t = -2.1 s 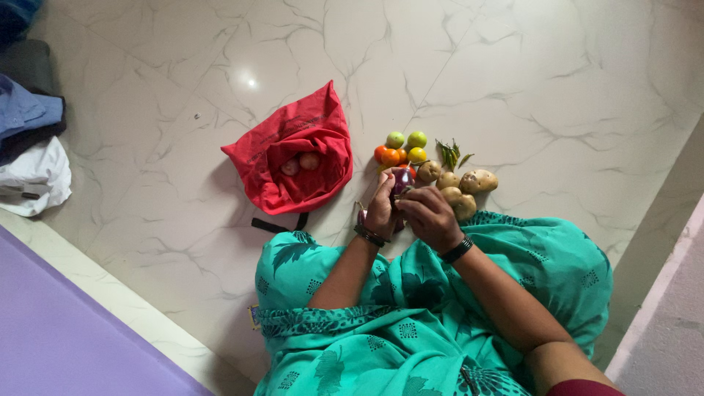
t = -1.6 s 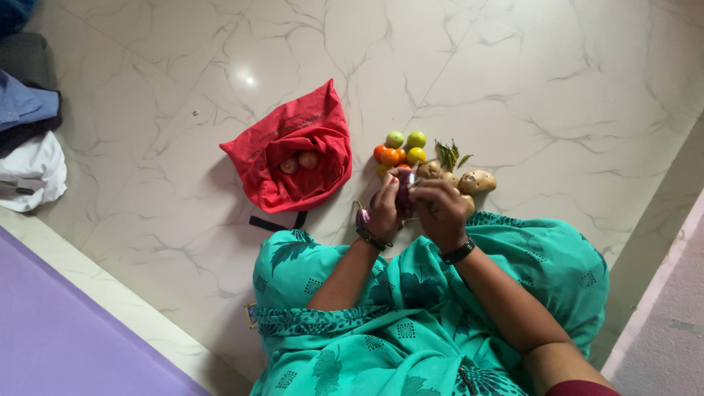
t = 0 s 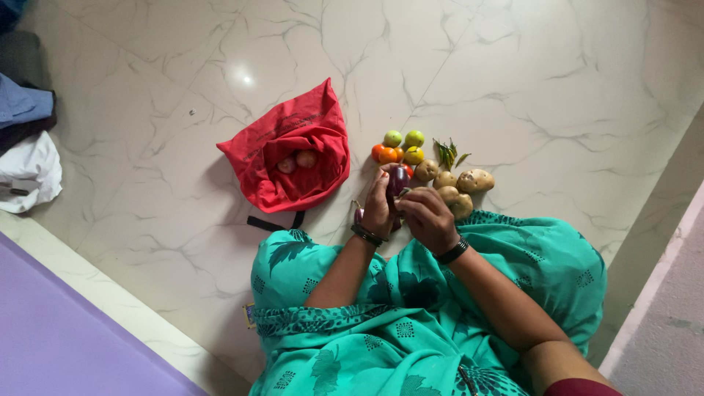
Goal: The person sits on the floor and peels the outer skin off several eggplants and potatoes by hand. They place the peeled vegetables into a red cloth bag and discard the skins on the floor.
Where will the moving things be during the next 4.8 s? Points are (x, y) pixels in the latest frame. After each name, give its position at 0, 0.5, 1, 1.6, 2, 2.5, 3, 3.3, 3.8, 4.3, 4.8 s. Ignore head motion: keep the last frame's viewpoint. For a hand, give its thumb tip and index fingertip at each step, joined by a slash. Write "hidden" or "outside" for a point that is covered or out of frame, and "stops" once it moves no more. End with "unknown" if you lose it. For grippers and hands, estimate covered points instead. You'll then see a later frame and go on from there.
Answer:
dark purple eggplant: (397, 184) (407, 189) (411, 190) (402, 185) (409, 192) (412, 188) (395, 182) (403, 186) (404, 190) (408, 190) (396, 183)
small checkered cloth: (404, 195) (433, 200) (443, 195) (411, 194) (434, 200) (441, 199) (401, 198) (428, 202) (424, 202) (430, 198) (401, 200)
left hand: (384, 173)/(398, 166) (393, 176)/(411, 172) (396, 178)/(414, 177) (389, 172)/(405, 171) (400, 176)/(414, 181) (398, 175)/(415, 176) (379, 169)/(396, 165) (393, 176)/(405, 177) (397, 180)/(405, 176) (403, 179)/(410, 177) (385, 173)/(395, 175)
right hand: (405, 204)/(401, 201) (420, 189)/(421, 186) (430, 183)/(429, 181) (413, 196)/(410, 195) (422, 187)/(422, 186) (429, 185)/(428, 183) (404, 204)/(399, 202) (417, 191)/(415, 188) (412, 193)/(413, 189) (417, 189)/(416, 185) (400, 204)/(397, 199)

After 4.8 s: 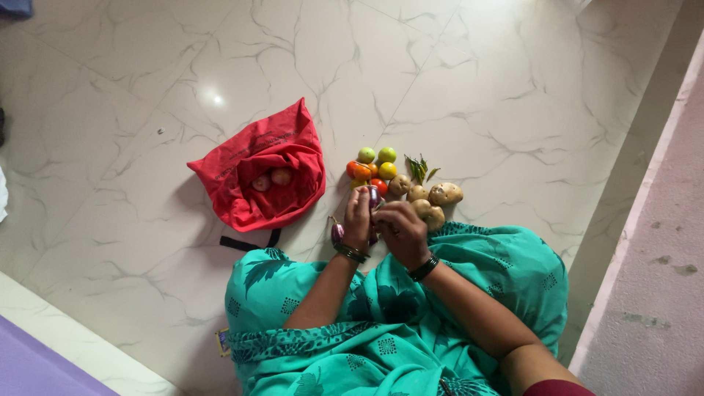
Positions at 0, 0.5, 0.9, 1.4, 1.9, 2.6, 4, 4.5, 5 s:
dark purple eggplant: (374, 198) (392, 210) (373, 198) (393, 210) (379, 201) (377, 203) (386, 211) (396, 215) (379, 209)
small checkered cloth: (381, 215) (415, 207) (386, 227) (415, 207) (403, 221) (387, 232) (411, 226) (422, 211) (381, 232)
left hand: (363, 188)/(373, 190) (388, 199)/(395, 196) (363, 188)/(375, 188) (389, 200)/(394, 195) (370, 190)/(380, 186) (367, 194)/(378, 191) (379, 203)/(389, 189) (387, 213)/(400, 196) (369, 206)/(375, 200)
right hand: (379, 218)/(377, 214) (401, 199)/(403, 195) (378, 220)/(376, 216) (401, 198)/(402, 194) (390, 212)/(388, 209) (384, 230)/(380, 227) (396, 216)/(396, 212) (409, 203)/(408, 197) (381, 232)/(376, 228)

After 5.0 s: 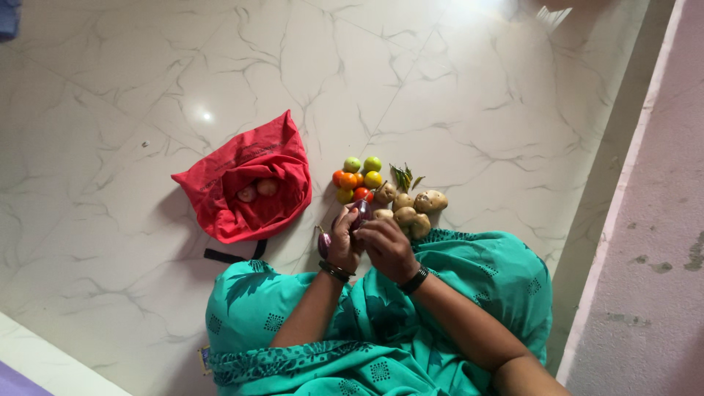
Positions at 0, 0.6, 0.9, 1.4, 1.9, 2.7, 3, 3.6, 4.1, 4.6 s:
dark purple eggplant: (362, 215) (365, 216) (364, 217) (369, 213) (372, 213) (381, 216) (364, 204) (369, 205) (379, 217) (377, 213)
small checkered cloth: (363, 236) (384, 230) (382, 230) (390, 223) (398, 214) (407, 213) (370, 226) (390, 229) (405, 216) (404, 216)
left hand: (352, 212)/(358, 205) (356, 215)/(369, 198) (358, 210)/(367, 195) (366, 213)/(371, 196) (371, 214)/(372, 190) (376, 217)/(377, 199) (358, 208)/(362, 194) (360, 207)/(367, 194) (376, 220)/(376, 200) (369, 218)/(371, 198)
right hand: (363, 237)/(358, 232) (374, 222)/(372, 217) (373, 222)/(369, 218) (378, 218)/(376, 211) (383, 207)/(383, 201) (391, 206)/(390, 200) (371, 226)/(367, 225) (376, 219)/(376, 217) (389, 208)/(390, 204) (389, 206)/(388, 205)

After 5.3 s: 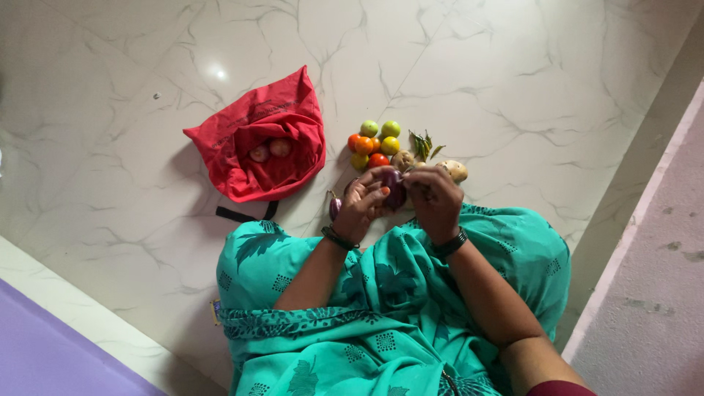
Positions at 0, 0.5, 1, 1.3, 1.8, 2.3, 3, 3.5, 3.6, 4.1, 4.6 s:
dark purple eggplant: (394, 189) (374, 175) (384, 180) (378, 177) (383, 182) (394, 196) (383, 185) (387, 188) (382, 184) (387, 187) (382, 178)
small checkered cloth: (427, 192) (396, 206) (414, 192) (400, 200) (410, 196) (424, 188) (410, 206) (416, 199) (408, 206) (420, 195) (413, 200)
left hand: (386, 189)/(392, 170) (368, 173)/(373, 163) (380, 181)/(387, 166) (368, 178)/(376, 162) (375, 177)/(381, 164) (388, 192)/(397, 172) (370, 186)/(384, 163) (383, 188)/(389, 169) (378, 182)/(384, 166) (390, 197)/(393, 164) (377, 181)/(381, 160)
right hand: (410, 182)/(410, 178) (387, 195)/(384, 192) (398, 183)/(398, 178) (390, 188)/(388, 187) (396, 187)/(395, 183) (405, 180)/(408, 174) (396, 196)/(393, 190) (400, 191)/(402, 186) (393, 196)/(392, 191) (403, 187)/(405, 184) (399, 193)/(399, 188)

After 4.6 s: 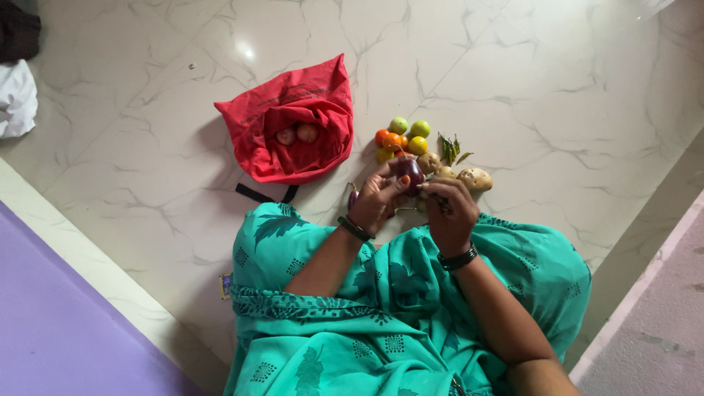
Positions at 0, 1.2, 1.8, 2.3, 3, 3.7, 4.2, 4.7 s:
dark purple eggplant: (410, 176) (429, 196) (423, 197) (431, 195) (448, 194) (435, 177) (433, 188) (406, 168)
small checkered cloth: (441, 202) (448, 184) (461, 181) (472, 184) (479, 186) (448, 188) (452, 177) (436, 188)
left hand: (406, 179)/(411, 158) (437, 212)/(431, 180) (434, 207)/(427, 180) (445, 214)/(432, 179) (445, 205)/(443, 183) (437, 189)/(439, 167) (438, 207)/(433, 172) (414, 180)/(401, 155)
right hand: (427, 193)/(429, 188) (452, 178)/(439, 178) (444, 180)/(449, 174) (464, 174)/(475, 164) (474, 173)/(480, 172) (444, 189)/(446, 176) (461, 185)/(438, 171) (440, 182)/(429, 179)

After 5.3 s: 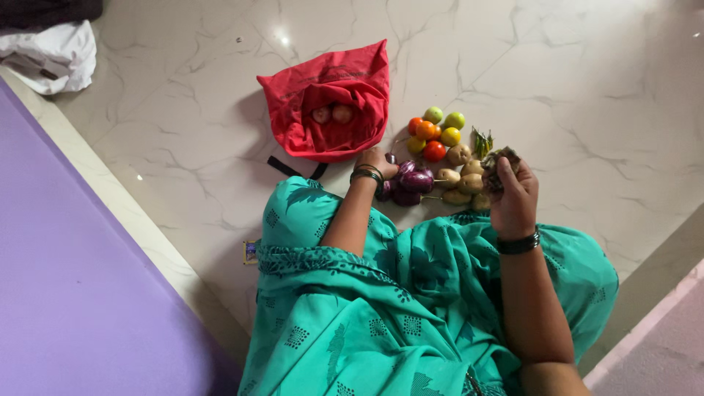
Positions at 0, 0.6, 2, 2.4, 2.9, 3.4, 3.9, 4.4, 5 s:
small checkered cloth: (498, 169) (494, 169) (482, 166) (481, 160) (462, 182) (464, 190) (466, 225) (469, 237) (461, 239)
small round potato: (342, 113) (342, 113) hidden (335, 120) (390, 163) (421, 203) (424, 222) (442, 240) (441, 247)
left hand: (396, 166)/(381, 157) (400, 157)/(387, 151) (347, 123)/(337, 112) (350, 126)/(337, 118) (387, 140)/(394, 141) (434, 203)/(434, 199) (424, 211)/(429, 209) (439, 241)/(441, 223) (431, 248)/(435, 225)
right hand: (505, 159)/(499, 158) (494, 162)/(488, 158) (498, 162)/(483, 149) (512, 150)/(474, 139) (467, 183)/(463, 169) (458, 203)/(469, 179) (454, 235)/(456, 217) (465, 241)/(461, 228) (464, 250)/(462, 238)

